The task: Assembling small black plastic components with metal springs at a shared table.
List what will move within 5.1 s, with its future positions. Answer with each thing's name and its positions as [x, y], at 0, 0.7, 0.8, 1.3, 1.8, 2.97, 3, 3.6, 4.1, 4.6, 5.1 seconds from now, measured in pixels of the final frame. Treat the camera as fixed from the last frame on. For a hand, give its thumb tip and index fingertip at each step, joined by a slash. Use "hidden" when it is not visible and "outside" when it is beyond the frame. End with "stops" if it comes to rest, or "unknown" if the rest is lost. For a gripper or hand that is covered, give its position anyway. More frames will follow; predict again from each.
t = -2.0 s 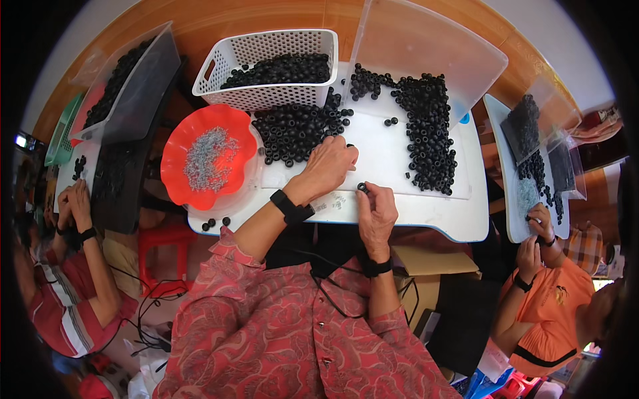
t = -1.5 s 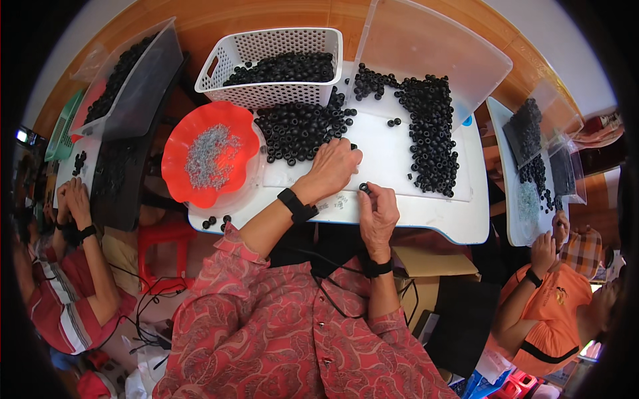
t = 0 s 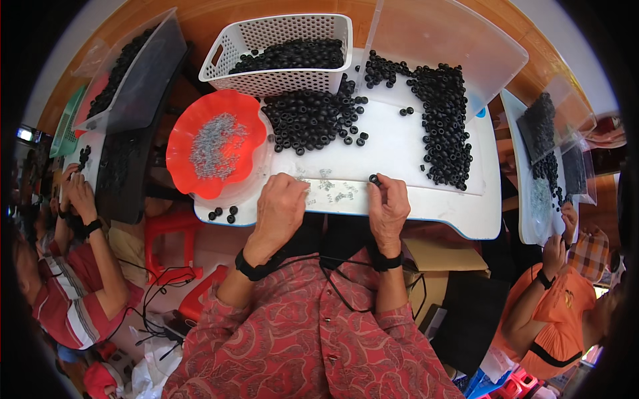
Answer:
black round plastic bead housing: [374, 180] [376, 179] [373, 179] [358, 192] [352, 195] [340, 234] [340, 234] [338, 250] [330, 250] [341, 212] [351, 212]
small black plastic plunger: hidden hidden hidden hidden [363, 198] [378, 195] [378, 195] [378, 189] stops
left hand: [301, 193]/[306, 186] [305, 187]/[309, 177] [313, 188]/[315, 180] [351, 194]/[357, 183] [343, 192]/[353, 181] [336, 229]/[346, 228] [336, 230]/[346, 228] [332, 245]/[342, 245] [324, 246]/[335, 247] [332, 207]/[344, 203] [341, 209]/[353, 203]
right hand: [375, 186]/[380, 177] [377, 186]/[383, 177] [374, 185]/[379, 177] [359, 200]/[364, 188] [359, 204]/[366, 190] [380, 202]/[382, 190] [380, 202]/[382, 189] [356, 209]/[357, 201] [332, 203]/[335, 198] [360, 215]/[362, 207] [363, 216]/[370, 203]

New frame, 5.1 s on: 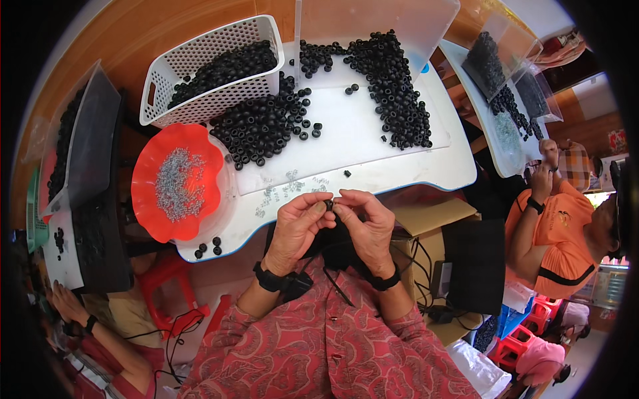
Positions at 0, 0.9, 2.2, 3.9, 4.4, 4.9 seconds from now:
small black plastic plunger: [347, 174] [347, 174] [338, 191] [340, 197] [341, 197] hidden
left hand: [318, 205]/[328, 195] [323, 212]/[334, 204] [321, 199]/[333, 188] stops

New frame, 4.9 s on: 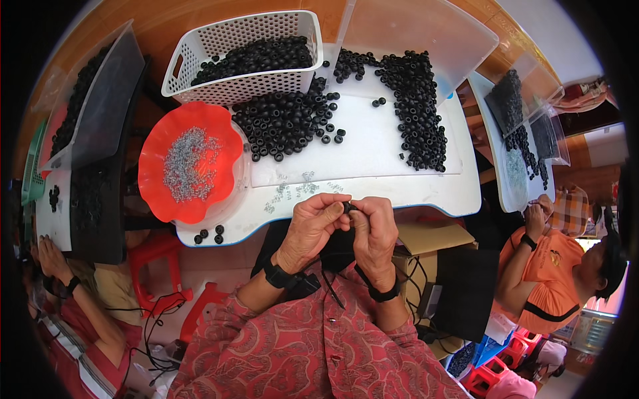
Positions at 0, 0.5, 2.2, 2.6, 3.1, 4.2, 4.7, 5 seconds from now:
black round plastic bead housing: [346, 206] [344, 210] [346, 221] [351, 221] [353, 222] [347, 218] [355, 220] [354, 223]
left hand: [337, 205]/[347, 197] [336, 209]/[340, 201] [340, 213]/[344, 205] [351, 246]/[356, 203] [354, 244]/[356, 205] [340, 215]/[345, 196] [349, 235]/[351, 198] [356, 246]/[358, 206]
right hand: [356, 211]/[358, 203] [355, 214]/[355, 206] [344, 234]/[347, 215] [347, 231]/[354, 215] [347, 231]/[354, 219] [345, 230]/[348, 207] [348, 233]/[353, 212] [349, 233]/[353, 214]

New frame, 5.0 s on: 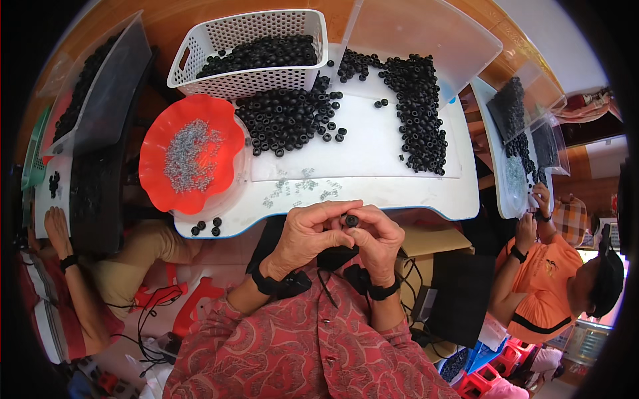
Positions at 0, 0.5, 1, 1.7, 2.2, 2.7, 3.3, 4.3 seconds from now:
left hand: [352, 244]/[356, 204] [353, 240]/[354, 203] [352, 237]/[351, 202] [354, 236]/[353, 202] [340, 211]/[346, 198] [335, 213]/[342, 208] [334, 209]/[335, 204] [334, 210]/[342, 206]

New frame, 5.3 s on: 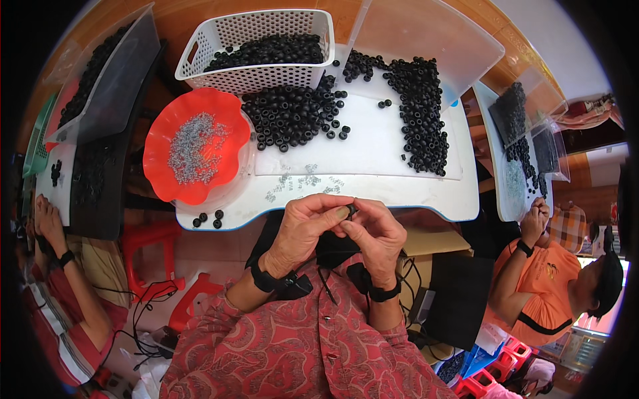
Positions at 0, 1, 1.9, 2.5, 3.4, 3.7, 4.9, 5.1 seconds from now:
left hand: [340, 209]/[350, 199] [342, 211]/[344, 202] [356, 237]/[358, 202] [353, 230]/[353, 192] [290, 56]/[297, 62] [302, 97]/[307, 95] [334, 195]/[335, 189] [339, 199]/[340, 192]
right hand: [345, 225]/[356, 201] [346, 224]/[352, 204] [351, 226]/[353, 211] [347, 223]/[353, 198] [344, 209]/[343, 200] [353, 205]/[352, 196] [409, 156]/[409, 149] [411, 154]/[410, 147]

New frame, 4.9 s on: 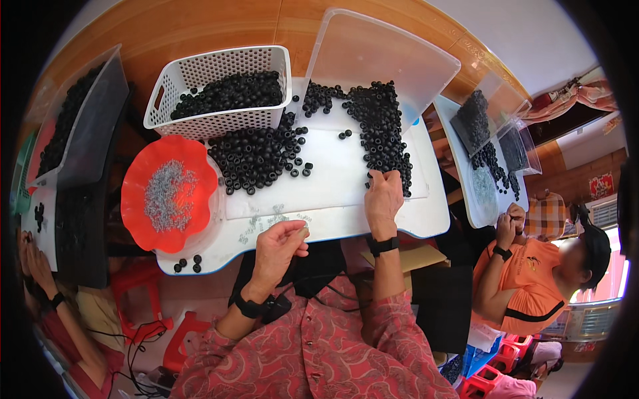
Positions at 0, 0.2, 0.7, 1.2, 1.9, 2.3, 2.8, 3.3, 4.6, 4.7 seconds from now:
black round plastic bead housing: hidden [371, 175] [319, 218] [300, 230] [289, 229] [293, 227] [298, 236] [307, 236] stops
small black plastic plunger: [367, 185] [367, 185] [367, 185] [367, 185] [367, 185] [367, 185] [367, 185] [367, 185] [363, 185] [355, 190]
small metal spring: hidden hidden hidden hidden [312, 222] [300, 230] [301, 235] hidden hidden hidden
left hand: [303, 231]/[304, 224] [309, 234]/[309, 227] [302, 228]/[309, 221] [292, 228]/[298, 222] [279, 226]/[289, 220] [281, 226]/[293, 216] [291, 234]/[300, 226] [296, 234]/[310, 227] stops
right hand: [374, 181]/[374, 174] [376, 179]/[374, 173] [326, 224]/[325, 217] [309, 234]/[307, 226] [319, 219]/[320, 217] [309, 230]/[309, 228] [308, 237]/[308, 234] [316, 237]/[317, 238] [368, 186]/[368, 182] [361, 190]/[362, 186]

